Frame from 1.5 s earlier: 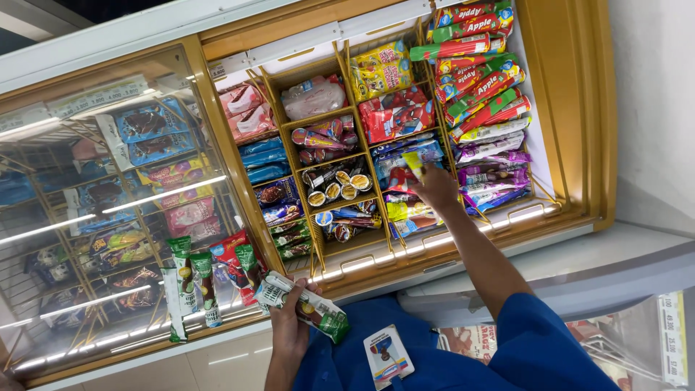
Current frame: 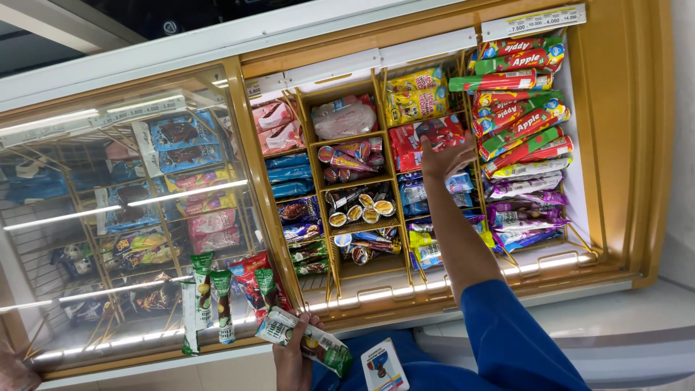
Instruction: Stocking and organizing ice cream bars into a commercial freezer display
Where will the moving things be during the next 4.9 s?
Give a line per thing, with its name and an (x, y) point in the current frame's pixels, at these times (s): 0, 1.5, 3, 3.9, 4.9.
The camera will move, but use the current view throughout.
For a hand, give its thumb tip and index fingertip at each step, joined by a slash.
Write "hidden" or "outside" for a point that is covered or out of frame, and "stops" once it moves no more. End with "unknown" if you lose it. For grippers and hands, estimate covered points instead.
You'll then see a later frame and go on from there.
bunch of green and white ice cream bars: (305, 341) (304, 335) (286, 361) outside (162, 308)
yellow-green ice cream bar: hidden hidden (454, 225) (190, 379) (180, 311)
left hand: (306, 316)/(296, 313) (307, 311)/(296, 307) (289, 344)/(283, 330) outside/(171, 378) (173, 332)/(120, 321)
right hand: (424, 136)/(469, 132) (419, 169)/(430, 161) (439, 247)/(451, 243) outside (376, 384)/(391, 356)

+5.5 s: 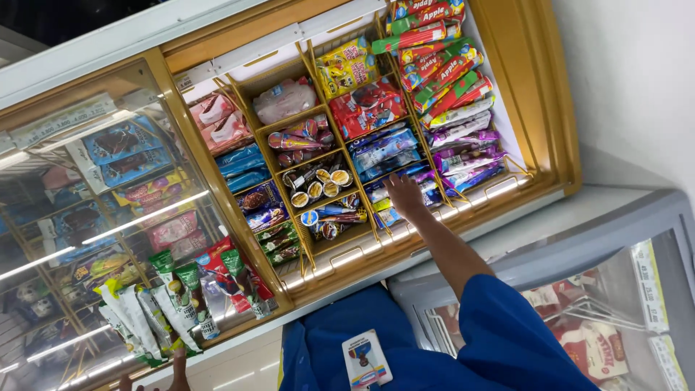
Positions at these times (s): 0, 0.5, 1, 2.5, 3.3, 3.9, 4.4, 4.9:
purple ice cream bar: (402, 185) (379, 196) (314, 269) (394, 218) (495, 186) (480, 171) (477, 171) (485, 163)
right hand: (397, 195)/(389, 183) (365, 204)/(361, 193) (451, 155)/(457, 145) (384, 208)/(383, 182) (497, 175)/(521, 168) (477, 174)/(501, 156) (470, 170)/(487, 170) (448, 137)/(461, 123)

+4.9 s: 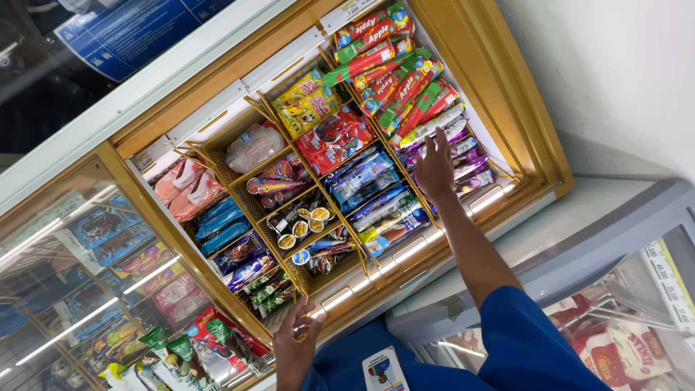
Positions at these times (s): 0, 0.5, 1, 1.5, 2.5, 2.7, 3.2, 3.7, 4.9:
red and green Apple ice pop: (419, 110) (427, 106) (431, 122) (333, 118) (269, 309) (267, 313) (262, 317) (267, 328) (427, 130)
red and green Apple ice pop: (364, 63) (364, 63) (364, 63) (364, 63) (392, 41) stops
left hand: (322, 317)/(305, 296) (313, 313)/(295, 296) (312, 305)/(296, 290) (300, 280)/(288, 261) (258, 287)/(262, 285) (256, 290)/(262, 286) (253, 292)/(257, 290) (256, 300)/(261, 300) (297, 277)/(292, 263)
right hand: (417, 155)/(427, 137) (409, 121)/(414, 125) (417, 122)/(417, 124) (333, 124)/(332, 120) (352, 67)/(360, 45) (376, 61)/(385, 42) (362, 133)/(358, 104) (397, 50)/(407, 26) (410, 139)/(414, 148)

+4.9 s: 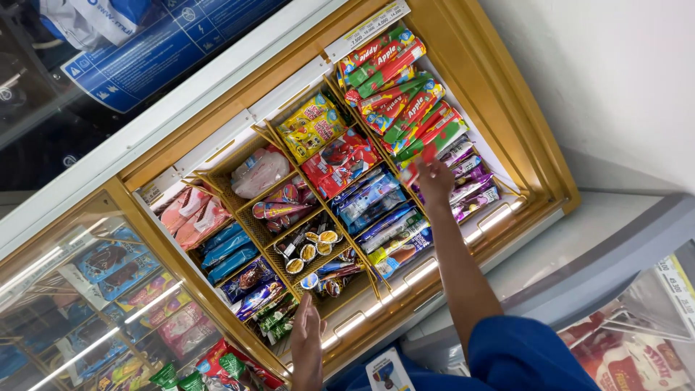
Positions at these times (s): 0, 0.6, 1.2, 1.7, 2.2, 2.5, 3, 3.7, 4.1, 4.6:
red and green Apple ice pop: (432, 151) (424, 131) stops
red Spider-Man ice cream pack: (229, 370) (229, 370) (229, 370) (234, 370) (211, 390) outside (337, 307) (342, 160) stops
left hand: (313, 308)/(306, 292) (278, 341)/(276, 328) outside outside outside outside (292, 372)/(281, 347) (279, 363)/(268, 353) (277, 364)/(266, 354) (276, 372)/(265, 361)
right hand: (417, 161)/(421, 169) (416, 151)/(417, 153) (352, 349)/(350, 336) outside outside outside (345, 307)/(350, 294) (352, 161)/(381, 157) (342, 168)/(359, 160) (344, 193)/(356, 185)

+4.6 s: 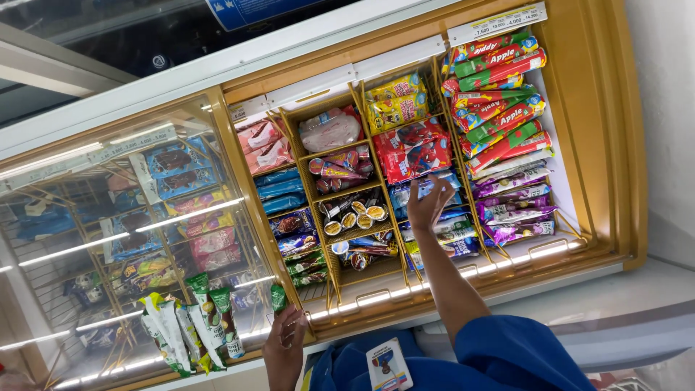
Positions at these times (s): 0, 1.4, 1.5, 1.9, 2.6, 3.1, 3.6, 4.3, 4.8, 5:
green-wrapped chocolate ice cream bar: (227, 323) (242, 340) (266, 357) (333, 339) (426, 186) (423, 177) stops
green-wrapped chocolate ice cream bar: (279, 301) (279, 301) (279, 301) (279, 301) (279, 301) (279, 301) (272, 316) (321, 315) (427, 193) (424, 191)
left hand: (304, 321)/(293, 308) (259, 359)/(249, 346) (284, 372)/(272, 359) (312, 350)/(313, 344) (255, 326)/(258, 322) (258, 341)/(258, 338) (283, 338)/(267, 330) (337, 310)/(339, 304) (297, 319)/(290, 308) (273, 335)/(270, 328)
right hand: (414, 181)/(427, 176) outside/(306, 367) outside/(318, 358) (369, 347)/(379, 325) (442, 176)/(461, 171) (447, 167)/(466, 170) (373, 287)/(378, 276) (350, 336)/(358, 307) (449, 188)/(463, 178) (447, 180)/(461, 175)

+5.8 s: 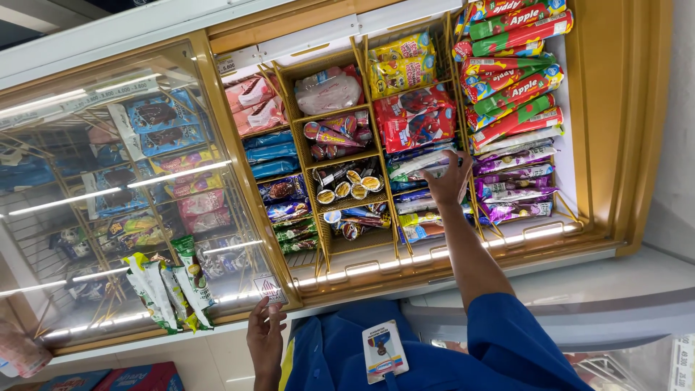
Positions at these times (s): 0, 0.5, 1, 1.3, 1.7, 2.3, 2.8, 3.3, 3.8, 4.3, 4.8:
green-wrapped chocolate ice cream bar: (193, 270) (193, 270) (193, 270) (193, 270) (193, 270) (193, 270) (193, 270) (193, 270) (193, 270) (193, 270) (214, 275)
left hand: (274, 307)/(267, 297) (274, 313)/(268, 305) (276, 311)/(269, 303) (281, 309)/(273, 300) (283, 307)/(276, 297) (284, 309)/(277, 299) (285, 309)/(278, 298) (284, 310)/(277, 300) (272, 317)/(265, 308) (205, 306)/(164, 307) (219, 301)/(199, 303)
right hand: (422, 169)/(442, 154) (449, 159)/(447, 147) (449, 147)/(460, 143) (444, 146)/(445, 153) (447, 181)/(451, 169) (442, 176)/(437, 169) (434, 165)/(434, 161) (429, 164)/(418, 170) (416, 167)/(415, 173) (430, 205)/(432, 200) (335, 298)/(337, 286)

